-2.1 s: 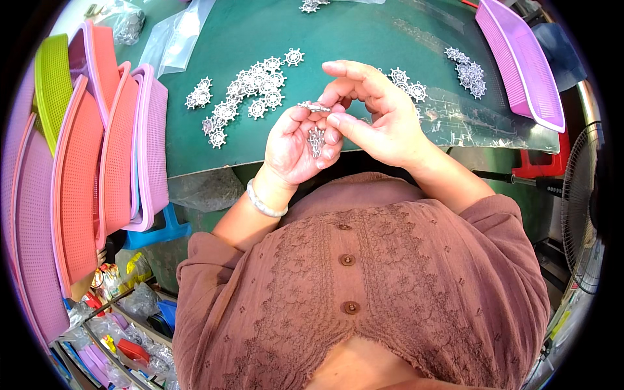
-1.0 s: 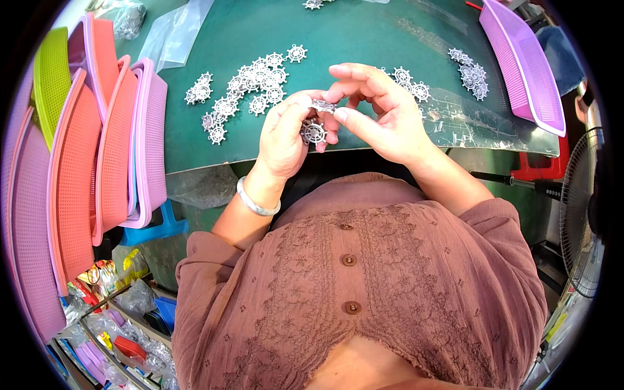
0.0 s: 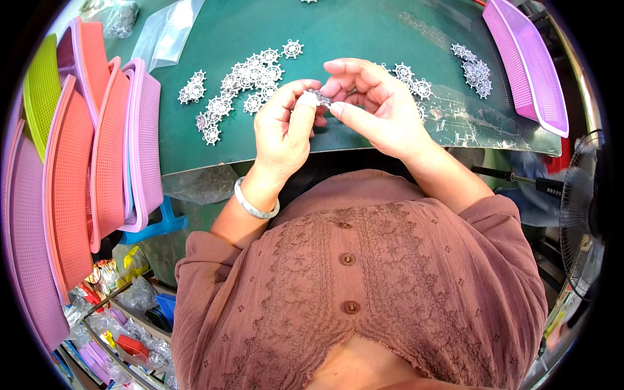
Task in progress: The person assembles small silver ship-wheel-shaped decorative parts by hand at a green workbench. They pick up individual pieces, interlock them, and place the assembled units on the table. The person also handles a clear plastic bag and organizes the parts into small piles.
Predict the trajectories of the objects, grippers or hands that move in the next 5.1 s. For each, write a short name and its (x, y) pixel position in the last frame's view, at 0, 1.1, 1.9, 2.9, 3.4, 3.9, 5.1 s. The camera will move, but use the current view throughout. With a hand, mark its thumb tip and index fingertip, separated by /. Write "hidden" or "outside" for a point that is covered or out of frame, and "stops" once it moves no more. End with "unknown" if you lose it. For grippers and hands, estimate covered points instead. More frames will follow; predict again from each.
handful of silver ship-wheel charms: hidden (314, 123) (316, 126) (294, 116) (310, 125) (309, 125) hidden
left hand: (309, 94)/(319, 87) (311, 87)/(326, 91) (315, 98)/(325, 76) (318, 103)/(311, 71) (310, 96)/(314, 75) (310, 93)/(314, 74) (317, 87)/(317, 71)
right hand: (336, 106)/(326, 69) (342, 100)/(328, 73) (344, 98)/(334, 66) (347, 102)/(342, 61) (345, 100)/(340, 66) (344, 104)/(337, 69) (332, 125)/(335, 98)

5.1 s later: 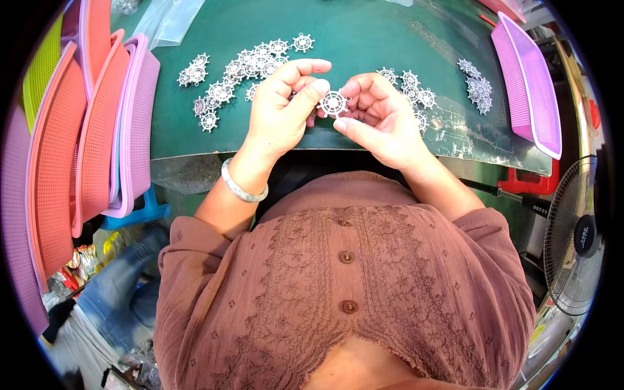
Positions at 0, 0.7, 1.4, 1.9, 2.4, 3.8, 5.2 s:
silver ship-wheel charm: (333, 102) (332, 101) (371, 36) (377, 22) (375, 22) hidden hidden
small cluster of silver ship-wheel charms: outside outside outside outside outside outside (341, 61)
left hand: (326, 83)/(327, 68) (318, 76)/(324, 66) (321, 89)/(332, 84) (324, 97)/(332, 89) unknown
right hand: (337, 123)/(343, 96) (340, 118)/(344, 99) (372, 56)/(386, 43) (377, 42)/(392, 27) (376, 42)/(390, 29) (338, 6)/(339, 1) (365, 75)/(349, 39)

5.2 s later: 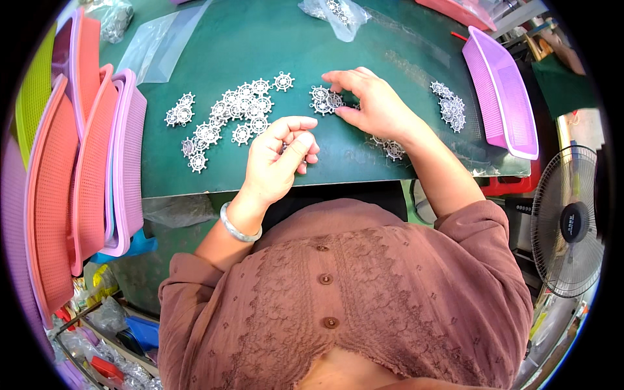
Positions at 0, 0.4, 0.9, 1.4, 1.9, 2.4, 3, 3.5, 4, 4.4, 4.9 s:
handful of silver ship-wheel charms: hidden (304, 155) (302, 160) (300, 158) (301, 157) (301, 160) (297, 165) (300, 170) (301, 164) (295, 160) (288, 156)
silver ship-wheel charm: (331, 101) (321, 118) (321, 125) (319, 127) (322, 130) (317, 130) (317, 130) (314, 132) (313, 135) (321, 137) (327, 131)
left hand: (307, 135)/(314, 124) (309, 126)/(314, 123) (307, 128)/(314, 133) (304, 129)/(310, 129) (305, 134)/(312, 126) (304, 135)/(314, 127) (301, 135)/(308, 127) (305, 136)/(311, 144) (305, 138)/(313, 130) (309, 141)/(313, 131) (317, 147)/(315, 134)
right hand: (343, 109)/(326, 76) (329, 130)/(320, 88) (331, 137)/(326, 98) (333, 137)/(326, 104) (331, 138)/(327, 107) (328, 142)/(321, 129) (329, 141)/(328, 129) (329, 143)/(327, 107) (327, 150)/(326, 111) (332, 145)/(328, 124) (332, 141)/(322, 132)

